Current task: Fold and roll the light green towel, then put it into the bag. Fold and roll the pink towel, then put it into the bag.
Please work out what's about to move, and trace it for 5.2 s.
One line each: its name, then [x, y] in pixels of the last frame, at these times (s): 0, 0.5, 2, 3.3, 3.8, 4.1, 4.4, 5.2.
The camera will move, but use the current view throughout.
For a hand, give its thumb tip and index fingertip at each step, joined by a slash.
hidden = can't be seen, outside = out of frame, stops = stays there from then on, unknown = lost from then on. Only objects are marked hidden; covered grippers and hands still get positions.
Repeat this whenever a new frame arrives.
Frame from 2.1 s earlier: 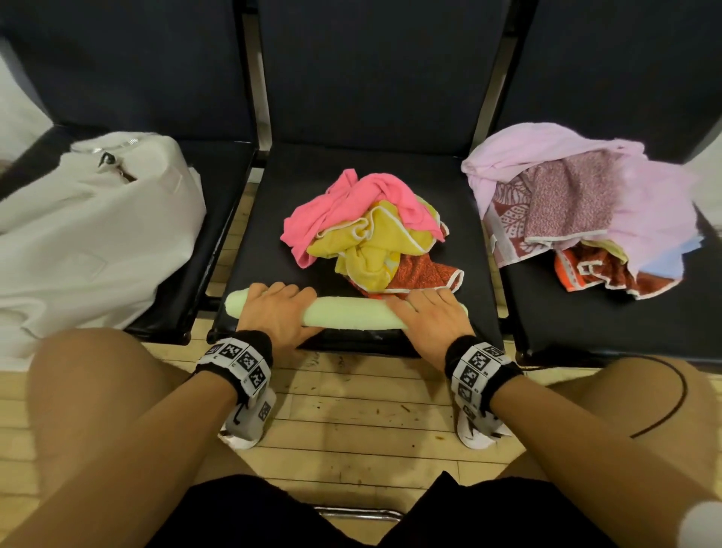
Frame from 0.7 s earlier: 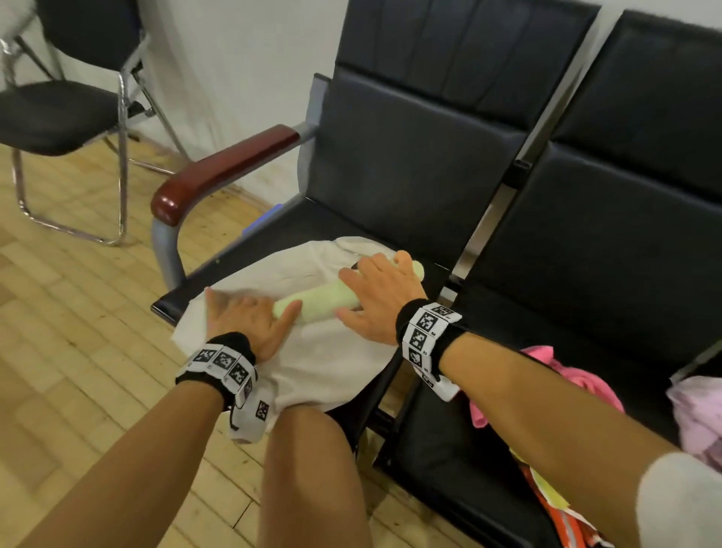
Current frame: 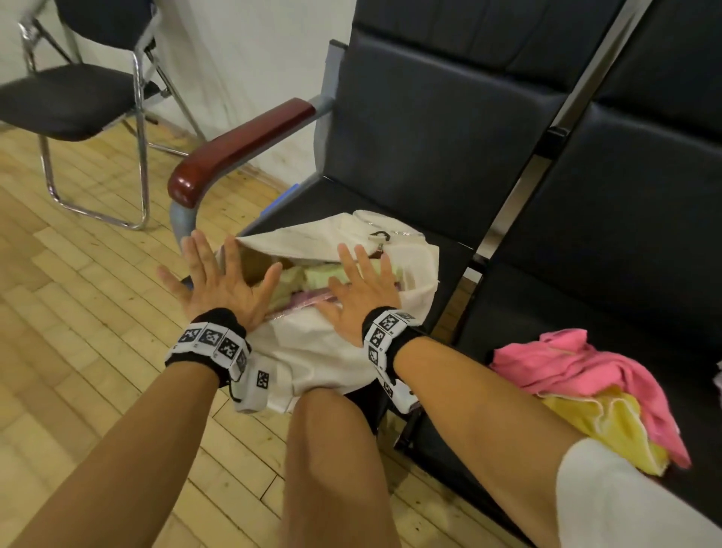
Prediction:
bright pink towel: [587, 371] [587, 371] [640, 408] outside hidden hidden outside outside
left hand: [279, 264]/[228, 239] [384, 279]/[347, 237] [546, 349]/[546, 327] [600, 277]/[616, 255] outside [690, 425]/[683, 381] [623, 466]/[613, 437] [628, 437]/[639, 419]
right hand: [320, 302]/[334, 288] [400, 330]/[400, 312] [632, 419]/[627, 422] outside outside outside [683, 476]/[660, 447] [659, 447]/[667, 431]

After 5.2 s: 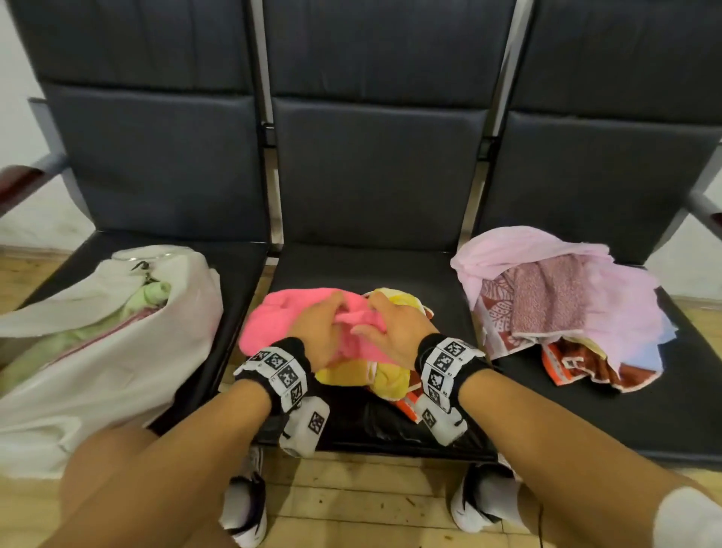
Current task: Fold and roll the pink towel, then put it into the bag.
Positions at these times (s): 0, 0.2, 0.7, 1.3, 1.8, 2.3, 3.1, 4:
bright pink towel: [327, 322] [295, 303] hidden hidden [392, 227] [334, 57] [352, 380] [354, 399]
left hand: [346, 331]/[351, 315] [300, 254]/[314, 239] [192, 135]/[194, 140] [210, 143]/[232, 144] [259, 186]/[268, 185] [217, 87]/[218, 76] [271, 410]/[264, 421] [259, 414]/[254, 419]
right hand: [353, 327]/[367, 313] [358, 295]/[365, 294] [394, 188]/[380, 181] [475, 146]/[470, 149] [465, 187]/[456, 196] [481, 100]/[477, 90] [439, 419]/[438, 420] [427, 413]/[429, 407]

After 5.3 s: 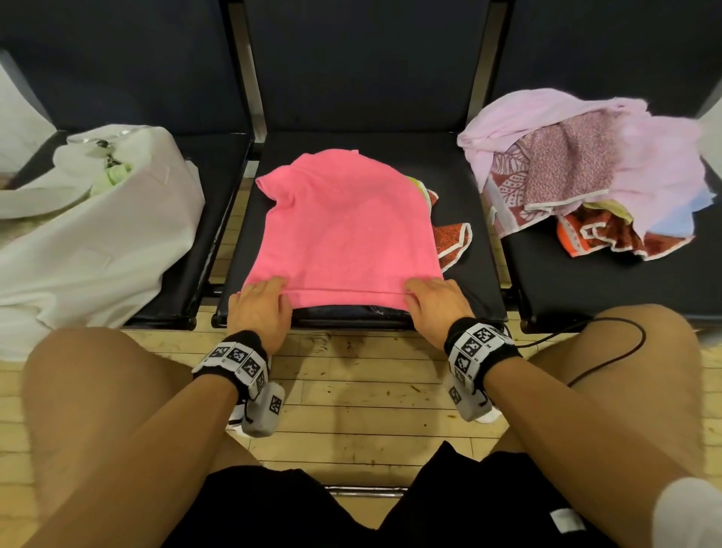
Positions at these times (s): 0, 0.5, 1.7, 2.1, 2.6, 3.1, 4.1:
left hand: [284, 298]/[286, 284] [288, 306]/[297, 298] [299, 308]/[305, 301] [298, 304]/[305, 288] [295, 311]/[306, 303] [297, 307]/[303, 290] [300, 303]/[302, 295]
right hand: [414, 298]/[407, 293] [406, 323]/[400, 311] [407, 315]/[404, 304] [425, 302]/[406, 283] [417, 322]/[404, 308] [418, 311]/[396, 289] [419, 308]/[398, 286]

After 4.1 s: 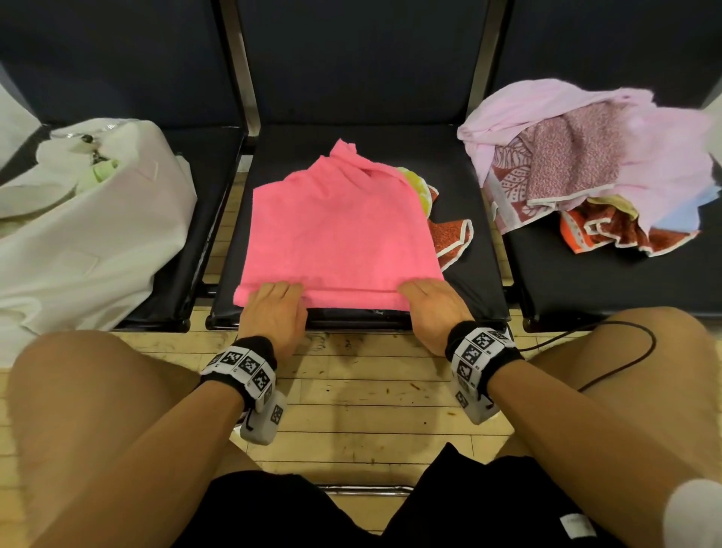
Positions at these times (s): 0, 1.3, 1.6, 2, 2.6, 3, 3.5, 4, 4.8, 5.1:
bright pink towel: [341, 234] [339, 238] [340, 236] [341, 233] [340, 240] [340, 237] [340, 246] stops
left hand: [297, 304]/[299, 295] [299, 307]/[299, 298] [294, 335]/[301, 304] [297, 303]/[296, 296] [287, 312]/[297, 302] [302, 304]/[301, 293] [302, 313]/[307, 297] [311, 316]/[314, 299] [294, 320]/[307, 304] [314, 315]/[311, 299]
right hand: [419, 308]/[398, 285] [415, 304]/[405, 291] [414, 319]/[400, 304] [421, 305]/[404, 286] [414, 317]/[402, 308] [415, 306]/[402, 293] [418, 305]/[402, 297] [415, 306]/[401, 294] [398, 318]/[393, 304] [407, 309]/[397, 300]

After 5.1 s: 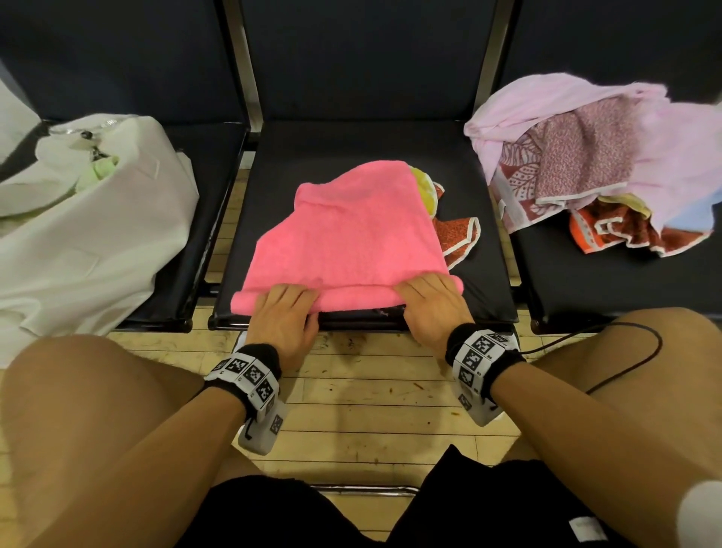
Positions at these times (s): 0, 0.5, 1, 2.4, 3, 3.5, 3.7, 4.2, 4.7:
bright pink towel: [350, 245] [356, 250] [357, 247] [359, 262] [361, 258] [363, 275] [363, 274] [362, 285] [362, 292]
right hand: [412, 310]/[402, 300] [420, 304]/[407, 294] [414, 308]/[406, 293] [416, 305]/[406, 286] [416, 309]/[407, 290] [420, 303]/[413, 292] [417, 306]/[411, 296] [416, 302]/[412, 292] [417, 305]/[408, 297]

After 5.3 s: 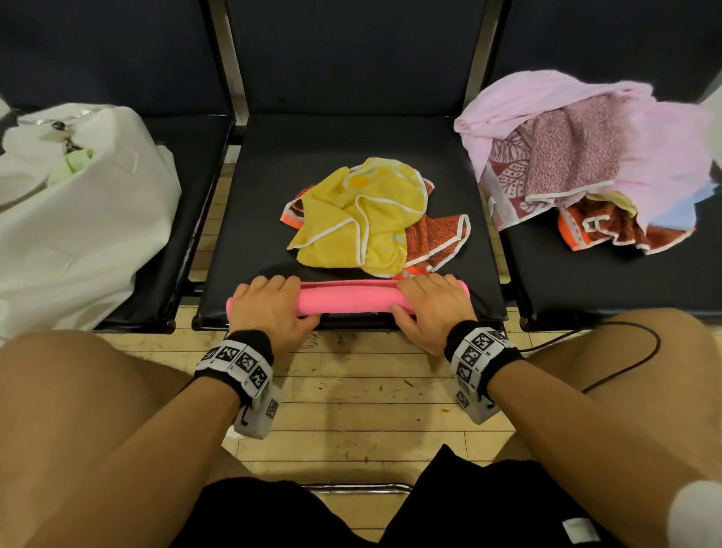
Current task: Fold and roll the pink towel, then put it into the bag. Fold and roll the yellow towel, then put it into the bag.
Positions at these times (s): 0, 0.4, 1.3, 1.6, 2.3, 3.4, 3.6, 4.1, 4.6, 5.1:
bright pink towel: [350, 298] [344, 295] [352, 296] [348, 299] [202, 158] outside outside outside stops
left hand: [318, 314]/[297, 297] [261, 307]/[267, 288] [324, 318]/[304, 282] [318, 312]/[291, 300] [173, 177]/[139, 187] outside outside outside [221, 147]/[168, 83] [314, 233]/[298, 183]
right hand: [394, 307]/[403, 290] [397, 315]/[401, 291] [397, 311]/[406, 288] [407, 305]/[401, 284] [309, 166]/[301, 140] outside outside [45, 171]/[41, 139] [285, 160]/[278, 124] [351, 243]/[338, 205]

